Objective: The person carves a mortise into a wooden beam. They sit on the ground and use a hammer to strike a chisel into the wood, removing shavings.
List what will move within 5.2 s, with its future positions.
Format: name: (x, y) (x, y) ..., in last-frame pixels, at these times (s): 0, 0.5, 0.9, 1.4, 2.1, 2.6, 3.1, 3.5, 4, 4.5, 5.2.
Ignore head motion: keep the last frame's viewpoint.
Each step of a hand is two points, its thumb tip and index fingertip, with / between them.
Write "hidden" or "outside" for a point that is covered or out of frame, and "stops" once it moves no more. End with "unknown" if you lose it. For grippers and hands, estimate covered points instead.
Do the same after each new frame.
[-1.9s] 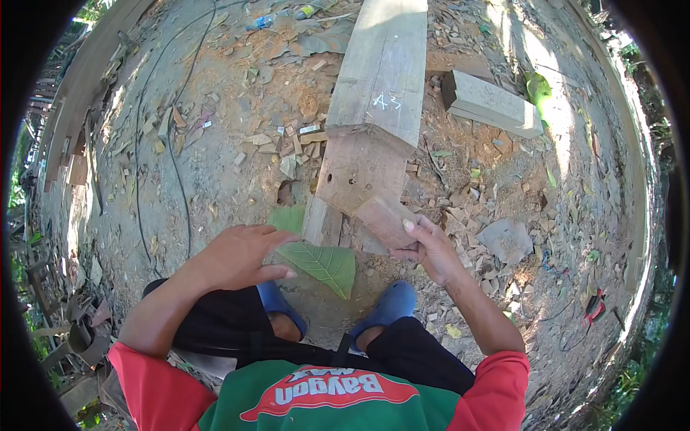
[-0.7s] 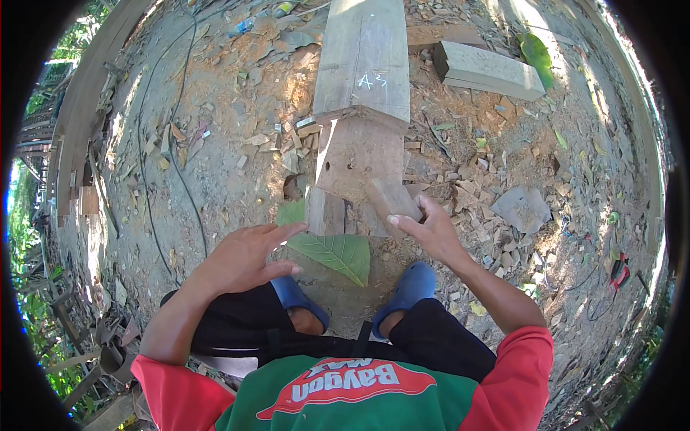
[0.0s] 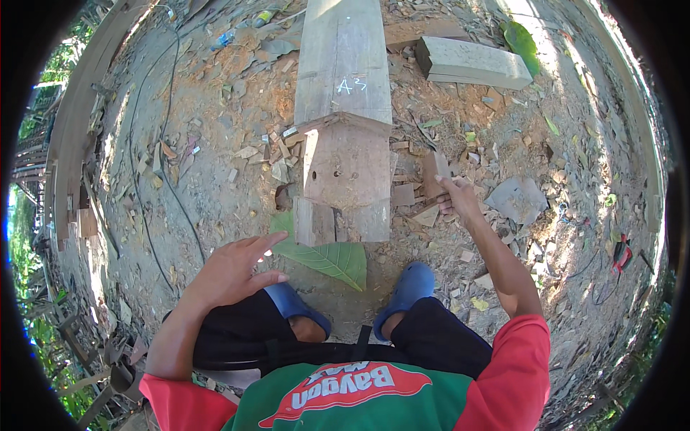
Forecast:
small wooden offcut block: (434, 173) (466, 144) (502, 144) stops
left hand: (283, 281)/(281, 235) (280, 280)/(276, 242) (273, 288)/(268, 251) (274, 285)/(273, 246) (276, 286)/(272, 248) (279, 285)/(274, 247) (270, 287)/(264, 247) (265, 281)/(263, 242) (290, 244)/(281, 244) (298, 243)/(291, 245) (298, 266)/(285, 241)
right hand: (441, 176)/(442, 189) (471, 152)/(460, 164) (391, 196)/(395, 182) (353, 254)/(342, 218) (365, 285)/(359, 256) (361, 200)/(357, 178) (357, 185)/(354, 153) (380, 213)/(388, 187) (379, 229)/(383, 200) (380, 214)/(384, 195) (399, 164)/(401, 162)

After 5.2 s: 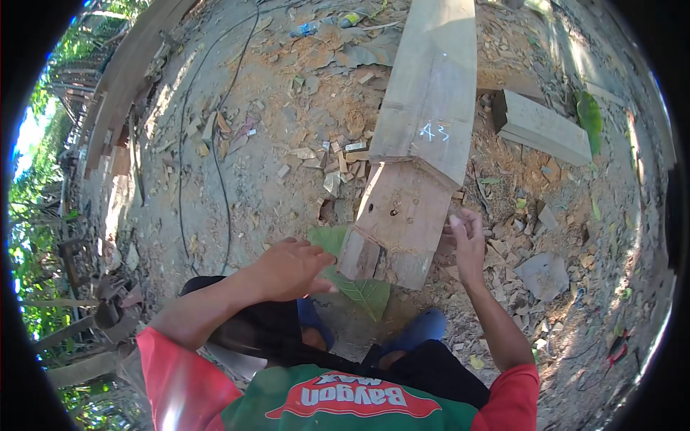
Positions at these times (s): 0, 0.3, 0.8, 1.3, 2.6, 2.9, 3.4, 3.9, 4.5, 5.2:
left hand: (332, 290)/(326, 262) (304, 332)/(307, 295) (276, 338)/(288, 303) (269, 342)/(281, 306) (272, 262)/(282, 243) (302, 266)/(313, 241) (269, 396)/(272, 386) (133, 326)/(155, 300) (191, 400)/(198, 398) (117, 236)/(125, 237)
right hand: (454, 218)/(455, 214) (457, 209)/(458, 210) (465, 208)/(465, 205) (464, 209)/(465, 208) (445, 211)/(444, 215) (441, 219)/(442, 224) (302, 375)/(308, 368) outside (342, 402)/(364, 364) (185, 74)/(206, 72)

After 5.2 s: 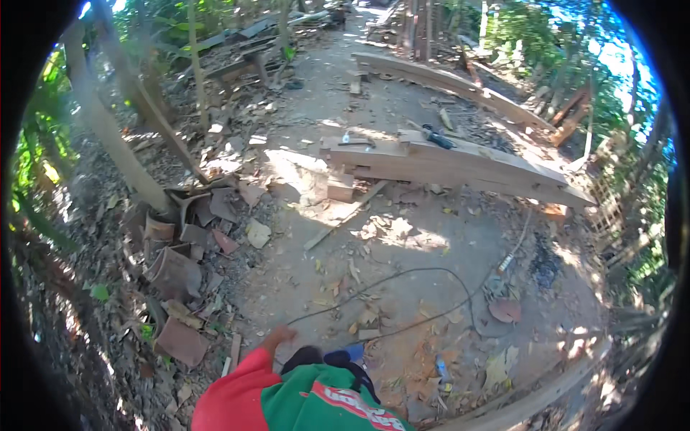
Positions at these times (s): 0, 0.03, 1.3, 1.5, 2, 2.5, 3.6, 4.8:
left hand: (291, 338)/(291, 335) (295, 328)/(294, 325) (421, 190)/(418, 190) (434, 207)/(432, 211) (470, 159)/(465, 163) (450, 172)/(451, 172) (577, 262)/(576, 264) (619, 240)/(618, 244)
right hand: (379, 400)/(382, 398) (387, 393)/(390, 391) (485, 243)/(481, 245) (510, 231)/(510, 234) (503, 204)/(502, 211) (508, 232)/(504, 236) (539, 321)/(538, 325) (601, 294)/(600, 295)

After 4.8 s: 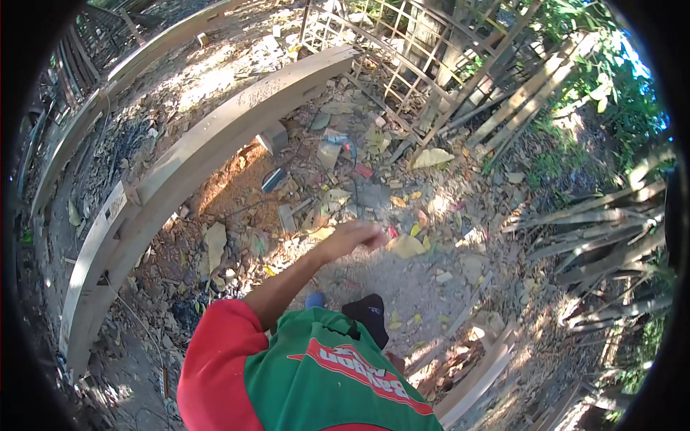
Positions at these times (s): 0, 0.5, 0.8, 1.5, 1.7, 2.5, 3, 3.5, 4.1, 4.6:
metal try square: hidden hidden hidden hidden hidden (267, 63) (267, 63) (261, 69) (239, 68) (239, 72)
left hand: (374, 230)/(378, 247) (418, 19)/(490, 20) outside (339, 13)/(336, 18) (332, 32)/(336, 35) (289, 114)/(295, 117) (269, 99)/(270, 106) (264, 105)/(261, 113) (263, 98)/(259, 106) (264, 98)/(260, 104)
right hand: (381, 367)/(385, 361) (463, 211)/(463, 213) (448, 104)/(447, 109) (389, 73)/(394, 76) (381, 63)/(387, 64) (337, 40)/(345, 40) (282, 42)/(289, 40) (270, 68)/(270, 66) (247, 69)/(247, 69) (242, 77)/(247, 75)

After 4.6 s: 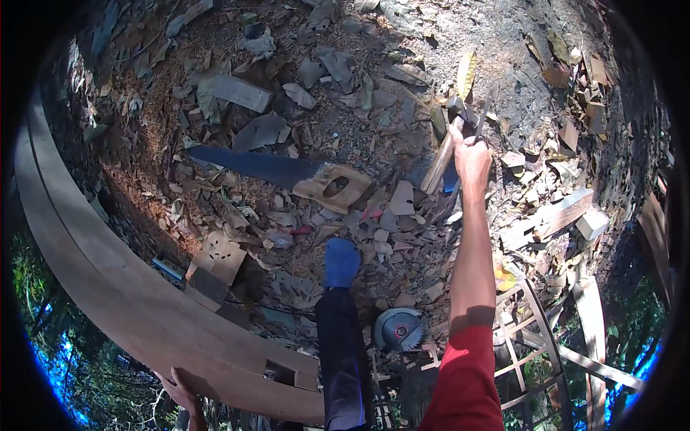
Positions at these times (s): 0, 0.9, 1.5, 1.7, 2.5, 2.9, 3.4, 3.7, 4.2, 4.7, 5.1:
wooden-handled hammer: (444, 151) (373, 250) outside outside outside (183, 428) (165, 393) (203, 394) (210, 430) (211, 409) (185, 384)
metal try square: (480, 124) (385, 293) outside outside outside (203, 427) (204, 406) (204, 396) (195, 392) (187, 387) (180, 383)
dark-handled chisel: (438, 121) (309, 365) outside outside outside outside (155, 391) (198, 393) (202, 424) hidden hidden
blue corded electric drill: (225, 347) (225, 347) (225, 347) (225, 347) (225, 347) (225, 347) (225, 347) (225, 347) (252, 326) (214, 342) (159, 365)
left hand: (172, 372)/(155, 371) (183, 353)/(161, 359) (230, 396)/(233, 395) (251, 402)/(264, 401) outside (185, 429)/(183, 422) (163, 394)/(163, 392) (202, 397)/(203, 396) (209, 427)/(210, 428) (211, 410)/(212, 410) (186, 385)/(188, 383)
right hand: (453, 131)/(465, 145) (371, 251)/(372, 253) outside outside outside outside/(194, 429) (170, 388)/(176, 382) (221, 366)/(230, 364) (241, 322)/(249, 318) (216, 346)/(226, 345) (160, 375)/(160, 374)

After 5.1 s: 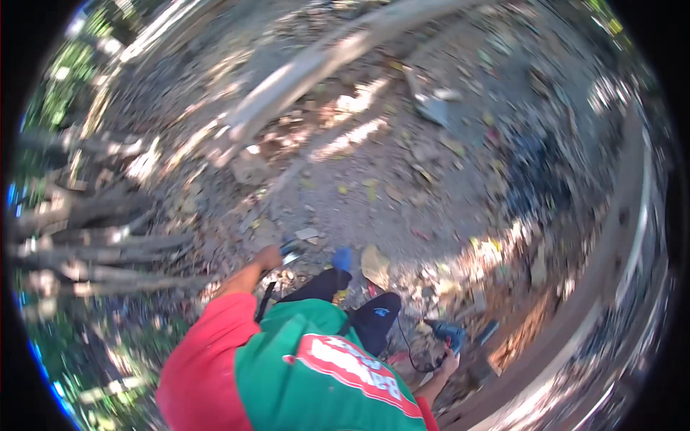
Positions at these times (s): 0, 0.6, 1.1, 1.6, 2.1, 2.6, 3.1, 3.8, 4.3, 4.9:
wooden-handled hammer: (278, 259) (306, 241) (288, 217) (273, 154) (275, 178) (303, 174) (364, 175) (366, 167) (361, 175) (372, 181)
metal try square: (289, 258) (297, 236) (303, 218) (295, 162) (296, 187) (308, 189) (367, 184) (365, 184) (356, 191) (378, 196)
dark-handled chisel: hidden hidden hidden hidden hidden (304, 171) (371, 170) (352, 162) (286, 204) (327, 240)
blue corded electric drill: (447, 334) (459, 216) (436, 143) (382, 154) (396, 150) (393, 184) (415, 199) stops
left hand: (279, 264)/(276, 261) (314, 240)/(304, 242) (294, 215)/(290, 221) (277, 157)/(276, 161) (280, 183)/(279, 188) (306, 179)/(301, 178) (371, 177)/(369, 174) (361, 161)/(357, 166) (295, 206)/(290, 209) (334, 235)/(328, 244)
right hand: (449, 348)/(451, 348) (462, 224)/(466, 228) (443, 162)/(447, 159) (385, 158)/(403, 166) (414, 146)/(419, 165) (390, 215)/(400, 217) (397, 218)/(409, 216) (361, 174)/(358, 181) (352, 181)/(366, 186) (352, 192)/(361, 195)

